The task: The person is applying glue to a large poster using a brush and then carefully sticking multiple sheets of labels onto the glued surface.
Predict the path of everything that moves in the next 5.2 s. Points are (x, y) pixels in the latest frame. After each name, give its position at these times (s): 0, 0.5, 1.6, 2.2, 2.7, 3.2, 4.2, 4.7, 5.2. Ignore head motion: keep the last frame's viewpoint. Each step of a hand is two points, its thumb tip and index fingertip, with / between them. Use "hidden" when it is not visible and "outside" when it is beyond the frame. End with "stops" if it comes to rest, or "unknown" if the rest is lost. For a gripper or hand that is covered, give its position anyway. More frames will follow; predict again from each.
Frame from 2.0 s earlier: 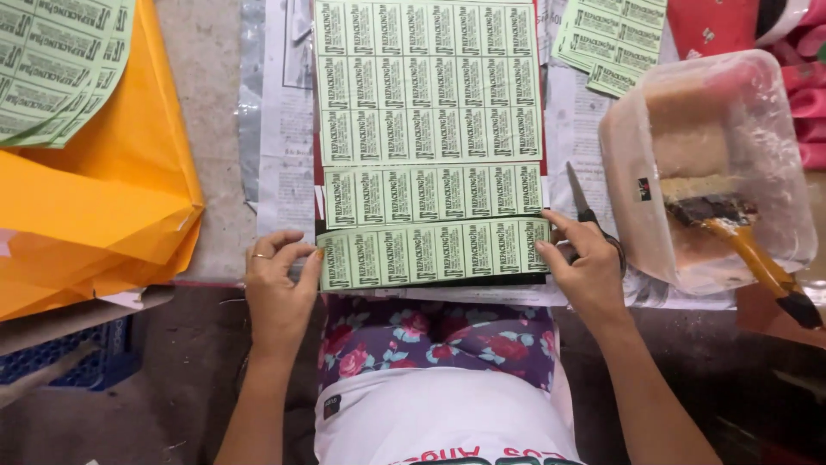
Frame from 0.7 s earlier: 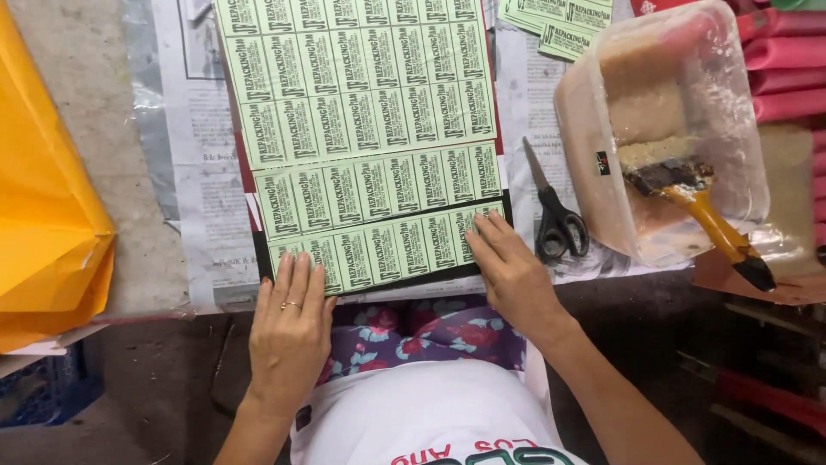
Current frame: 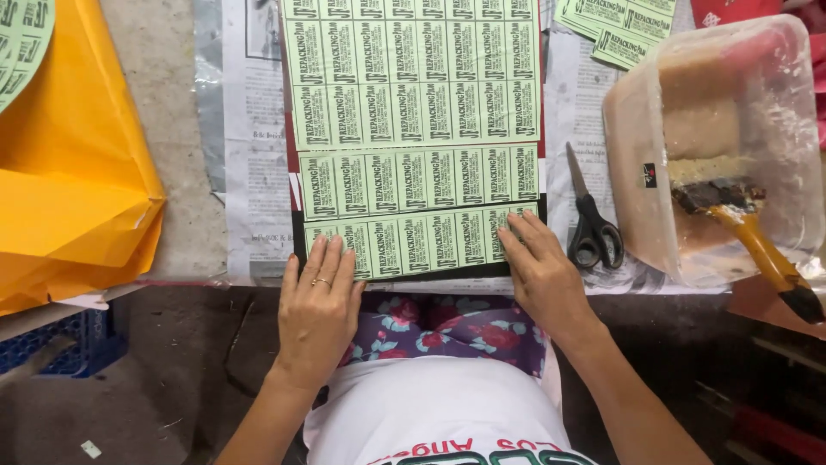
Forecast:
narrow strip of green labels: (422, 242) (422, 242) (422, 242) (422, 242) (422, 242) (422, 242) (423, 256) (136, 363) hidden
poster covered with green labels: (414, 78) (414, 78) (414, 78) (414, 78) (414, 78) (417, 82) (403, 28) outside hidden
left hand: (363, 281)/(353, 253) (329, 272)/(325, 249) (310, 269)/(305, 245) (303, 284)/(293, 250) (307, 282)/(297, 250) (368, 322)/(378, 307) (315, 77)/(298, 34) outside unknown
right hand: (506, 250)/(497, 230) (501, 251)/(495, 230) (557, 243)/(556, 222) (559, 261)/(563, 231) (567, 261)/(566, 230) (566, 245)/(572, 202) (549, 254)/(564, 203) (404, 309)/(390, 222) (529, 266)/(525, 199)

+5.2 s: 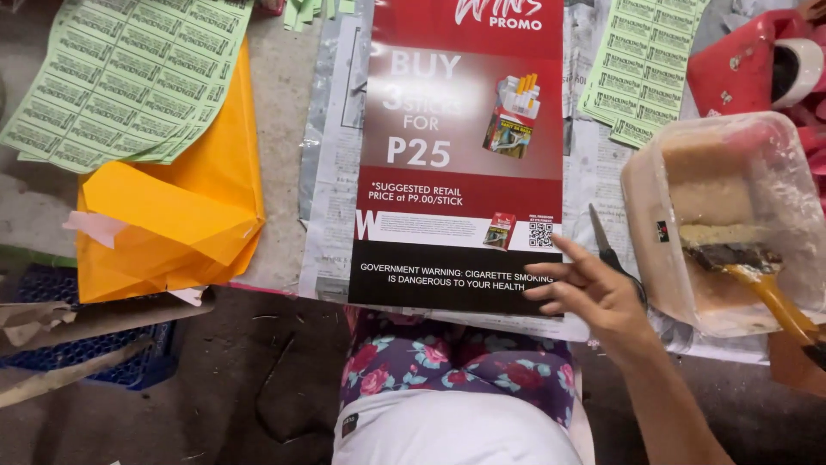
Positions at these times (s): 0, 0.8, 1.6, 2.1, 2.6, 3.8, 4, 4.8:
wide brush with yellow handle: (754, 278) (754, 278) (754, 278) (754, 278) (757, 281) outside outside (470, 40)
right hand: (557, 292)/(554, 239) (430, 314)/(430, 284) (526, 318)/(523, 286) (706, 318)/(723, 287) (766, 332)/(802, 300) outside outside (490, 30)/(516, 47)

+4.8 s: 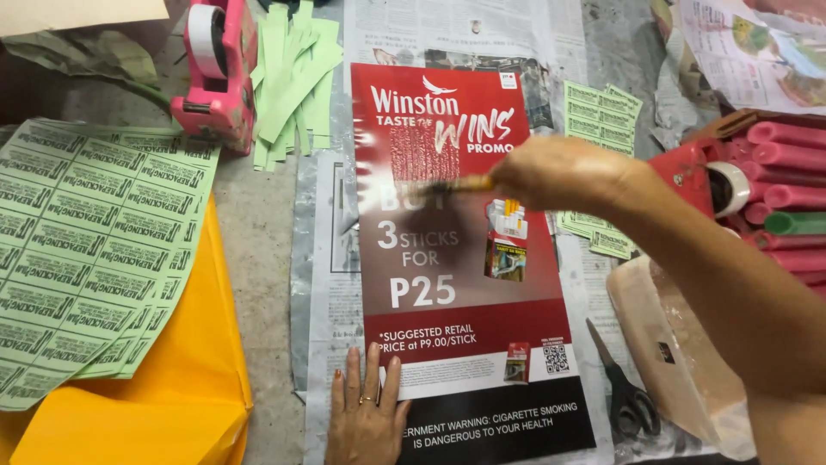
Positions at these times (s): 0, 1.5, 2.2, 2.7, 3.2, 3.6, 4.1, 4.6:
wide brush with yellow handle: (467, 185) (476, 147) (516, 131) (528, 194) (514, 326) (437, 204) (437, 240) (549, 376)
left hand: (413, 402)/(396, 356) (408, 399)/(394, 354) (399, 400)/(389, 355) (406, 395)/(396, 351) (409, 397)/(398, 372) (418, 433)/(398, 385) (418, 434)/(397, 388) (399, 446)/(381, 413)
right hand: (493, 184)/(518, 199) (485, 157)/(486, 167) (529, 142)/(524, 151) (542, 223)/(536, 203) (559, 349)/(527, 313) (454, 226)/(451, 206) (455, 262)/(456, 231) (586, 410)/(554, 370)

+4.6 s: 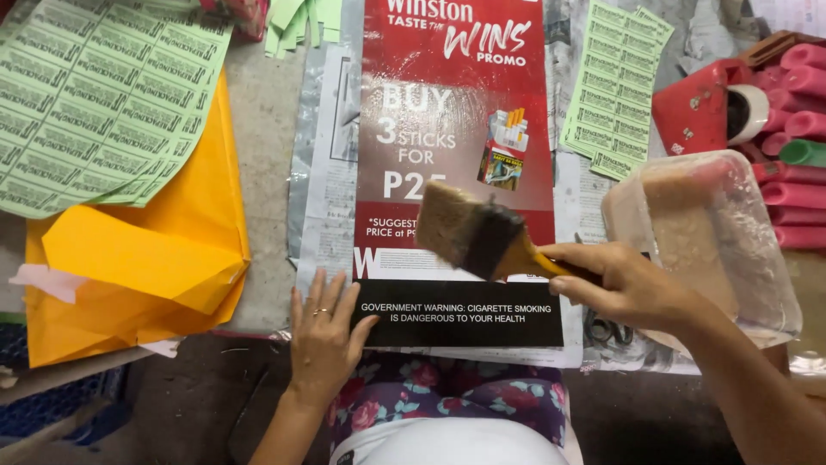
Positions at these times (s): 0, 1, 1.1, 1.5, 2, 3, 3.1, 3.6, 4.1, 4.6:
wide brush with yellow handle: (519, 254) (448, 273) (445, 283) (452, 305) (517, 259) (506, 271) (537, 291) (547, 212) (582, 379) (484, 305)
left hand: (377, 318)/(362, 286) (366, 338)/(348, 297) (360, 341)/(346, 298) (358, 342)/(347, 294) (353, 342)/(354, 306) stops
right hand: (549, 287)/(526, 253) (474, 286)/(477, 279) (474, 297)/(477, 289) (483, 316)/(483, 308) (548, 283)/(537, 259) (527, 292)/(527, 271) (555, 309)/(560, 296) (560, 232)/(562, 242) (607, 405)/(599, 379) (511, 315)/(503, 307)

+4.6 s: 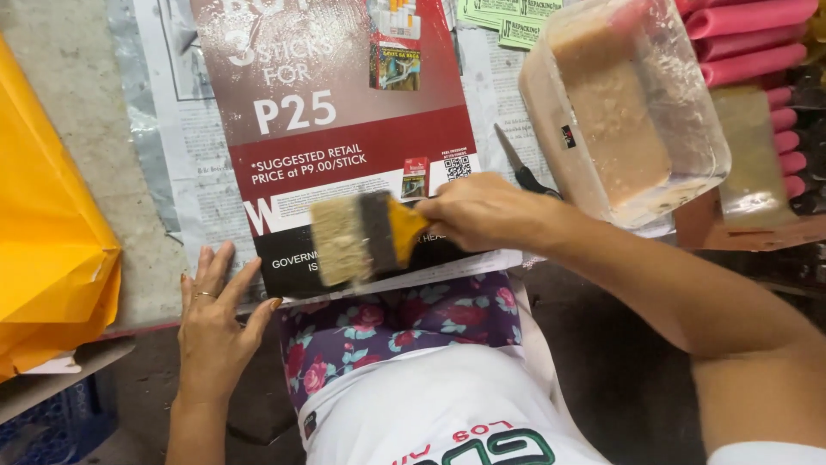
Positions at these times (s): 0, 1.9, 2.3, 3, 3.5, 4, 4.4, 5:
wide brush with yellow handle: (405, 226) hidden hidden hidden hidden (657, 160) stops
green label sheet: hidden outside outside outside (63, 267) outside outside outside
left hand: (274, 303)/(259, 262) outside outside outside (6, 420)/outside (122, 65)/(105, 44) outside outside
right hand: (435, 229)/(428, 223) (621, 189)/(625, 154) (620, 194)/(603, 154) (115, 82)/(97, 166) (168, 193)/(175, 181) outside outside outside

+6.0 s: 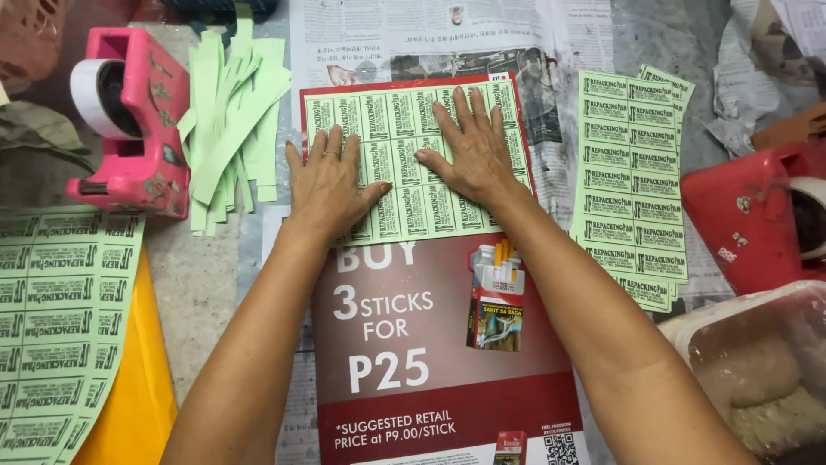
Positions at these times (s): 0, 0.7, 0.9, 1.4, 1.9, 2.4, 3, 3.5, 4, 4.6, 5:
green label sheet: (45, 336) (45, 336) (45, 336) (45, 336) (45, 336) (45, 336) (17, 322) (16, 325) outside outside outside
left hand: (387, 181)/(355, 136) (354, 230)/(340, 156) (339, 242)/(334, 165) (285, 235)/(289, 189) outside outside outside outside outside outside outside
right hand: (412, 153)/(434, 107) (392, 220)/(402, 149) (450, 237)/(443, 161) (534, 221)/(522, 155) outside/(622, 430) outside outside outside outside (245, 414)/(188, 424) outside

